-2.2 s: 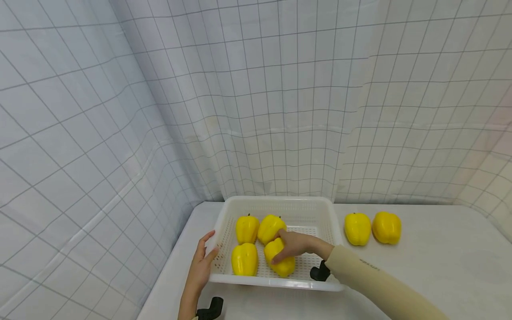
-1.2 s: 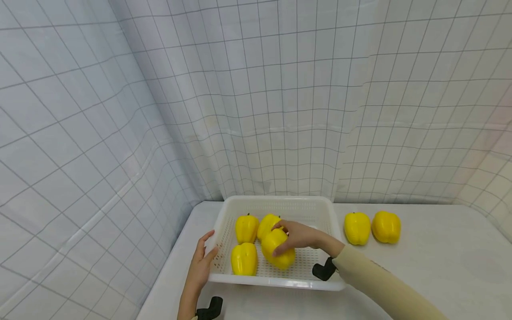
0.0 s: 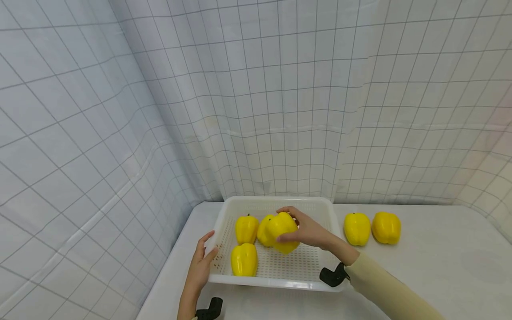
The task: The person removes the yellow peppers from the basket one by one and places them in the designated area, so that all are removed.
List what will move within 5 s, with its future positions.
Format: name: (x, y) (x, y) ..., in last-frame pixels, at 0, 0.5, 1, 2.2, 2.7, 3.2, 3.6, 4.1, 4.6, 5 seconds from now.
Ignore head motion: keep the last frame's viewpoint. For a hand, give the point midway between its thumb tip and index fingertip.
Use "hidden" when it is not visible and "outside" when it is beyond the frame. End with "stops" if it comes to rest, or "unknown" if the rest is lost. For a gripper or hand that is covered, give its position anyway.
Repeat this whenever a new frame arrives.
yellow bell pepper: (282, 233) (289, 227) (301, 223) (354, 225) (404, 227) (420, 228) (422, 228) (418, 230) stops
right hand: (269, 225) (275, 219) (288, 212) (346, 213) (395, 217) (414, 220) stops

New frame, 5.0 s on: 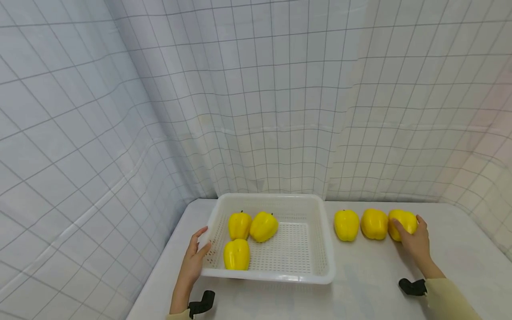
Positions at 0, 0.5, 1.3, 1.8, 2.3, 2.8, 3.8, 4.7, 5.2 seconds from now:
right hand: (401, 218) (401, 220) (364, 208) (334, 205) (294, 208) (272, 218) (254, 216) (249, 218) (250, 220)

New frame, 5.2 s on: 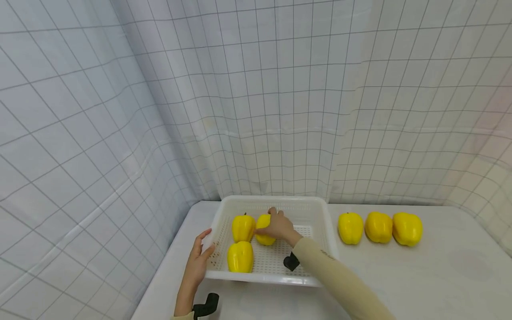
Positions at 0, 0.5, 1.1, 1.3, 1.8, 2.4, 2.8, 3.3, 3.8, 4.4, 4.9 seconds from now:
yellow bell pepper: (267, 229) (272, 233) (272, 235) (272, 235) (272, 231) (274, 219) (278, 214) (286, 213) (294, 213) (312, 211) (345, 212)
right hand: (254, 222) (260, 227) (261, 231) (260, 231) (260, 226) (264, 214) (269, 208) (277, 208) (284, 208) (304, 205) (339, 205)

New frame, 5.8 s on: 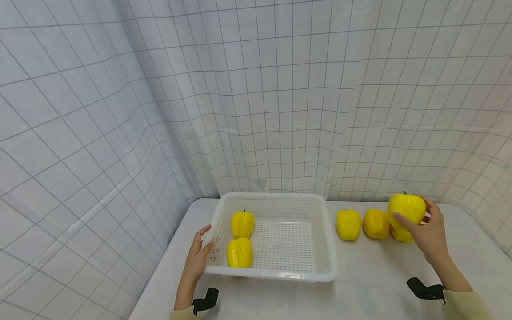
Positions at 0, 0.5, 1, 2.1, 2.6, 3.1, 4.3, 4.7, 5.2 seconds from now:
yellow bell pepper: (406, 211) (427, 215) (439, 220) (434, 228) stops
right hand: (400, 206) (421, 212) (435, 216) (432, 222) unknown

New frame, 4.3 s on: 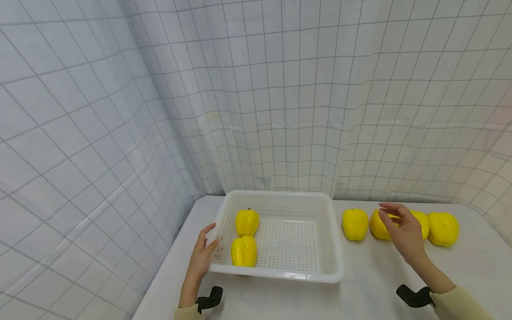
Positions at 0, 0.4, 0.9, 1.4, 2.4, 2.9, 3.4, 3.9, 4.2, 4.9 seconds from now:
yellow bell pepper: (244, 252) (244, 252) (244, 252) (244, 252) (244, 252) (244, 252) (245, 253) (244, 253) (248, 253) (257, 249)
right hand: (371, 208) (339, 216) (309, 226) (283, 237) (238, 247) (234, 245) (230, 247) (229, 248) (232, 250) (240, 244)

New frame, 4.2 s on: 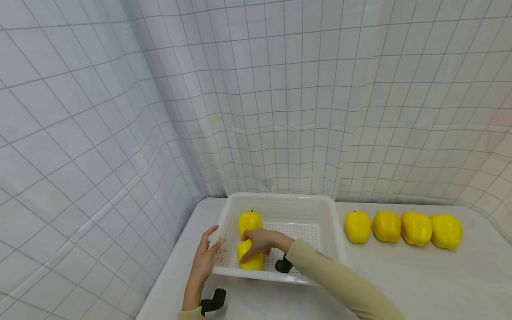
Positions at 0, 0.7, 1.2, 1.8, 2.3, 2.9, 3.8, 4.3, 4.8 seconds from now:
yellow bell pepper: (250, 255) (259, 251) (259, 243) (270, 223) (285, 211) (322, 210) (365, 241) (369, 258) (370, 264)
right hand: (234, 252) (242, 246) (246, 235) (261, 216) (276, 204) (314, 200) (361, 230) (362, 246) (363, 252)

